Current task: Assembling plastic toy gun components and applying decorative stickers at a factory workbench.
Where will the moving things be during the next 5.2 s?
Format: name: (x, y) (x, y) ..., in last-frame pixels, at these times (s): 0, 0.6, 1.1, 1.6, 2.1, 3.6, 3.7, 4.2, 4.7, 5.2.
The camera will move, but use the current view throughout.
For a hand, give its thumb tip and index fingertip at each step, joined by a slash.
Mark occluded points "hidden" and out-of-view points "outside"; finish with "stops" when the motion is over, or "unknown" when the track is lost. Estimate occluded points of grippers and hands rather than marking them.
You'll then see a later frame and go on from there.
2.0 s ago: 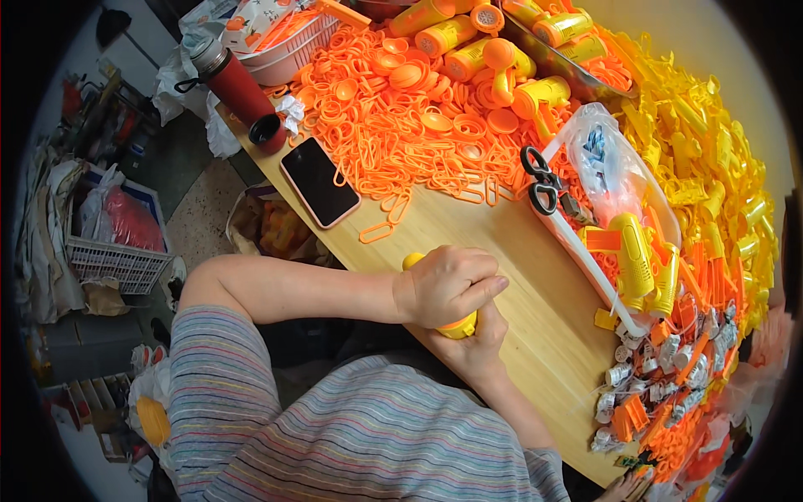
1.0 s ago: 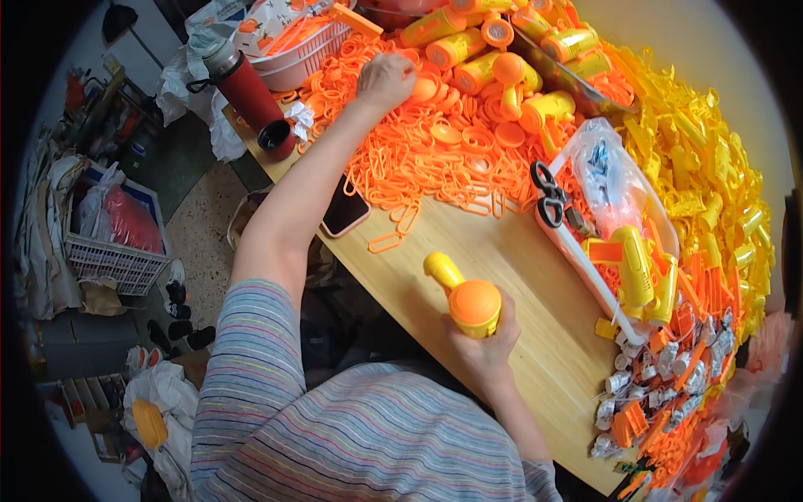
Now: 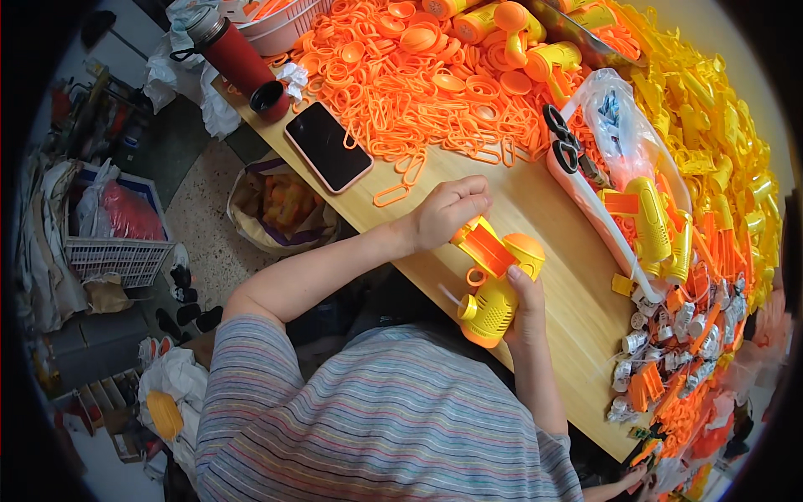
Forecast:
yellow toy bubble gun: (496, 289) (521, 295) (524, 297) (522, 296) (526, 291) (488, 301) (489, 300) (500, 272) (503, 271) (563, 259)
left hand: (486, 201)/(480, 215) (521, 205)/(515, 208) (531, 153)/(531, 135) (471, 99)/(478, 93) (514, 128)/(509, 119) (515, 269)/(522, 266) (514, 263)/(526, 258) (426, 116)/(425, 106) (347, 70)/(346, 62) (416, 100)/(425, 109)
right hand: (513, 265)/(501, 248) (544, 274)/(524, 262) (550, 277)/(531, 267) (545, 276)/(528, 265) (560, 286)/(533, 267) (527, 262)/(477, 258) (521, 268)/(484, 258) (538, 263)/(497, 250) (541, 262)/(502, 246) (597, 274)/(572, 235)

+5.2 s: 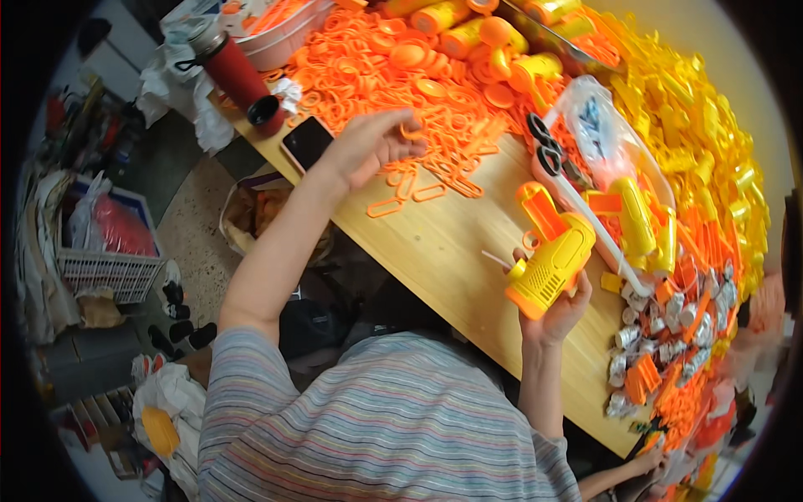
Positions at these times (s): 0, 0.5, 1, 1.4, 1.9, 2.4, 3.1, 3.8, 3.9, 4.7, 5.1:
yellow toy bubble gun: (552, 259) (553, 274) (554, 272) (559, 267) (524, 72) (556, 67) (553, 80) stops
yellow toy bubble gun: (630, 217) (630, 217) (630, 217) (630, 217) (634, 216) (632, 209) (522, 290) (537, 304) (540, 305) (504, 318) (486, 325)
orange muzzle ring: hidden hidden hidden hidden hidden hidden hidden (486, 165) (488, 190) (516, 274) (489, 288)
small orange ring: (412, 129) (500, 250) (519, 269) (523, 260) hidden hidden hidden hidden hidden hidden hidden
left hand: (407, 112)/(416, 121) (494, 242)/(496, 231) (527, 316)/(528, 262) (533, 316)/(528, 254) (518, 114)/(486, 58) (556, 82)/(538, 47) (513, 242)/(515, 259) (480, 148)/(476, 145) (481, 173)/(477, 172) (514, 287)/(534, 257) (503, 289)/(508, 279)
right hand: (586, 270)/(559, 235) (584, 277)/(563, 246) (574, 277)/(556, 246) (573, 268)/(568, 243) (630, 224)/(661, 219) (628, 227)/(658, 217) (511, 332)/(550, 254) (571, 287)/(549, 268) (572, 288)/(550, 269) (492, 319)/(503, 288) (473, 323)/(479, 295)

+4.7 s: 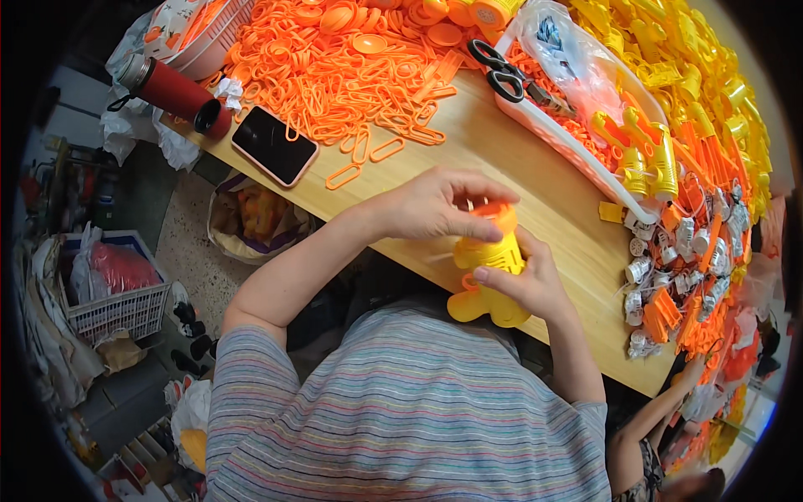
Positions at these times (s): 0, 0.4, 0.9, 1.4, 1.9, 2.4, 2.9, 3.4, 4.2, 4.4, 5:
yellow toy bubble gun: (491, 270) (473, 280) (460, 299) (455, 305) (443, 314) (420, 314) (418, 310) (419, 320) (418, 319) (418, 316) (420, 300)
orange muzzle ring: (493, 218) (467, 239) (444, 281) (444, 292) (430, 307) (422, 298) (415, 289) (413, 292) (411, 297) (412, 293) (427, 269)
left hand: (492, 233)/(510, 196) (483, 237)/(488, 225) (462, 259)/(491, 254) (458, 271)/(491, 262) (443, 289)/(481, 277) (435, 262)/(456, 262) (431, 253)/(452, 260) (411, 282)/(449, 269) (418, 268)/(450, 262) (419, 270)/(452, 261) (443, 258)/(459, 251)
right hand: (476, 273)/(485, 236) (455, 281)/(460, 248) (442, 308)/(439, 269) (438, 317)/(437, 276) (424, 330)/(426, 283) (402, 327)/(407, 285) (397, 318)/(404, 277) (407, 322)/(407, 275) (401, 322)/(407, 288) (400, 321)/(405, 286) (417, 301)/(419, 257)

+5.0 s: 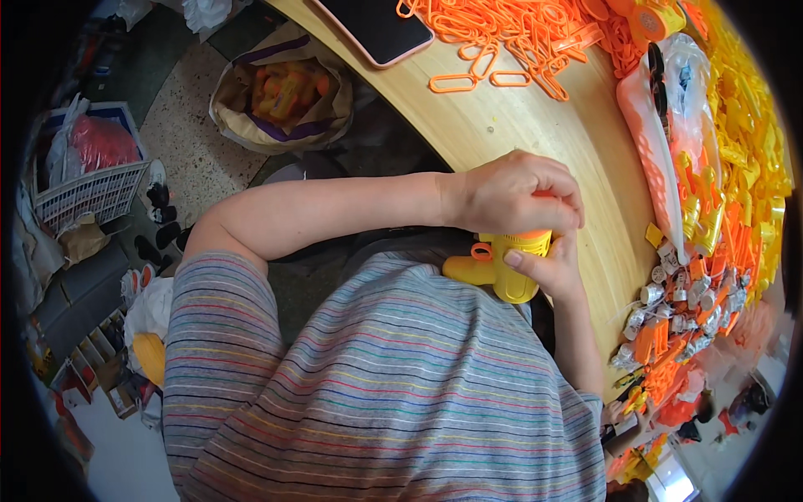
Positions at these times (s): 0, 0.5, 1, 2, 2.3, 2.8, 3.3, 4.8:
yellow toy bubble gun: (511, 260) (544, 231) (566, 233) (562, 245) (561, 252) (541, 245) (509, 261) (569, 223)
orange muzzle ring: (531, 230) (499, 145) (503, 196) (514, 196) (518, 211) (500, 98) (529, 227) (608, 170)
left hand: (559, 228)/(569, 225) (529, 168)/(535, 160) (524, 226)/(530, 204) (539, 235)/(550, 201) (536, 255)/(562, 213) (552, 151)/(553, 117) (571, 210)/(550, 203) (576, 224)/(600, 176)
right hand: (503, 258)/(511, 208) (520, 262)/(561, 194) (520, 242)/(586, 199) (534, 266)/(571, 206) (534, 274)/(567, 214) (522, 261)/(547, 208) (487, 257)/(498, 220) (592, 185)/(568, 161)

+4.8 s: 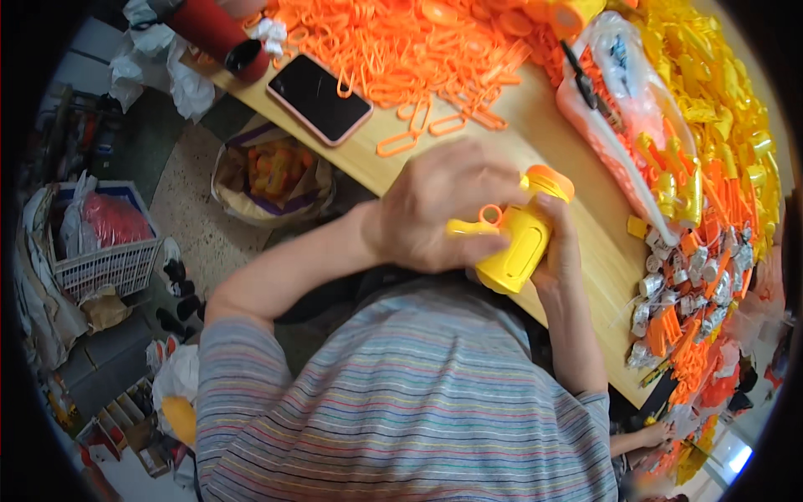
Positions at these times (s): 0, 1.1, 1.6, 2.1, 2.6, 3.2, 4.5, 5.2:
yellow toy bubble gun: (513, 243) (516, 187) (520, 203) (485, 215) (484, 225) (499, 203) (512, 263) (528, 232)
orange muzzle ring: (550, 182) hidden hidden hidden hidden hidden (505, 313) (503, 276)
orange domed cap: (439, 13) hidden (525, 190) (498, 223) (505, 216) (512, 208) (532, 209) (563, 198)
left hand: (504, 244)/(520, 194) (433, 23)/(432, 22) (563, 138)/(526, 148) (546, 180)/(519, 180) (535, 188)/(517, 185) (364, 2)/(352, 3) (493, 163)/(485, 190) (501, 68)/(488, 54)
right hand: (534, 201)/(512, 186) (490, 199)/(531, 162) (477, 200)/(513, 163) (454, 222)/(487, 184) (453, 224)/(488, 184) (471, 217)/(516, 180) (523, 224)/(504, 207) (575, 201)/(545, 189)

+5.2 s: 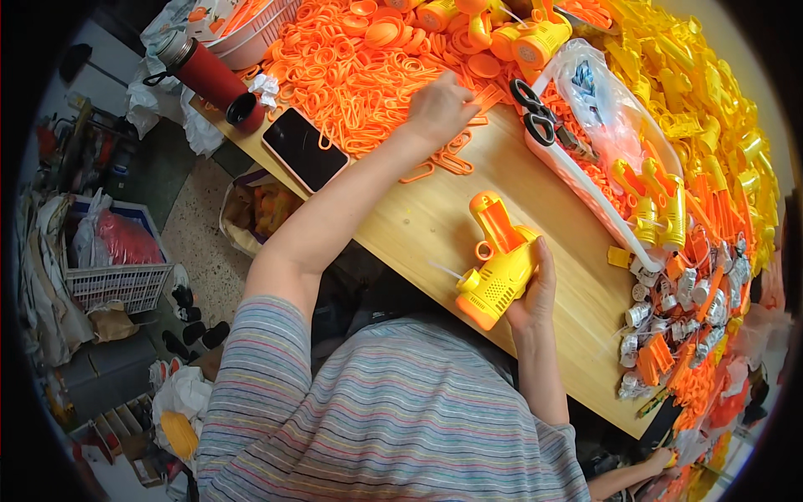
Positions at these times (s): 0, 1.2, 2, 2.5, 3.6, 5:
yellow toy bubble gun: (498, 270) (463, 284) (463, 253) (519, 241) (533, 244) (438, 88)
orange muzzle ring: (473, 312) (486, 326) (481, 311) (505, 297) (495, 286) (417, 126)
orange domed cap: (528, 235) hidden hidden (537, 191) (575, 205) hidden
left hand: (473, 112)/(462, 98) (491, 267)/(489, 261) (468, 171)/(474, 159) (385, 60)/(374, 58) (484, 230)/(495, 220) (449, 131)/(413, 101)
right hand: (542, 237)/(515, 227) (520, 237)/(447, 250) (495, 234)/(469, 218) (561, 239)/(518, 213) (553, 250)/(534, 216) (664, 228)/(693, 227)

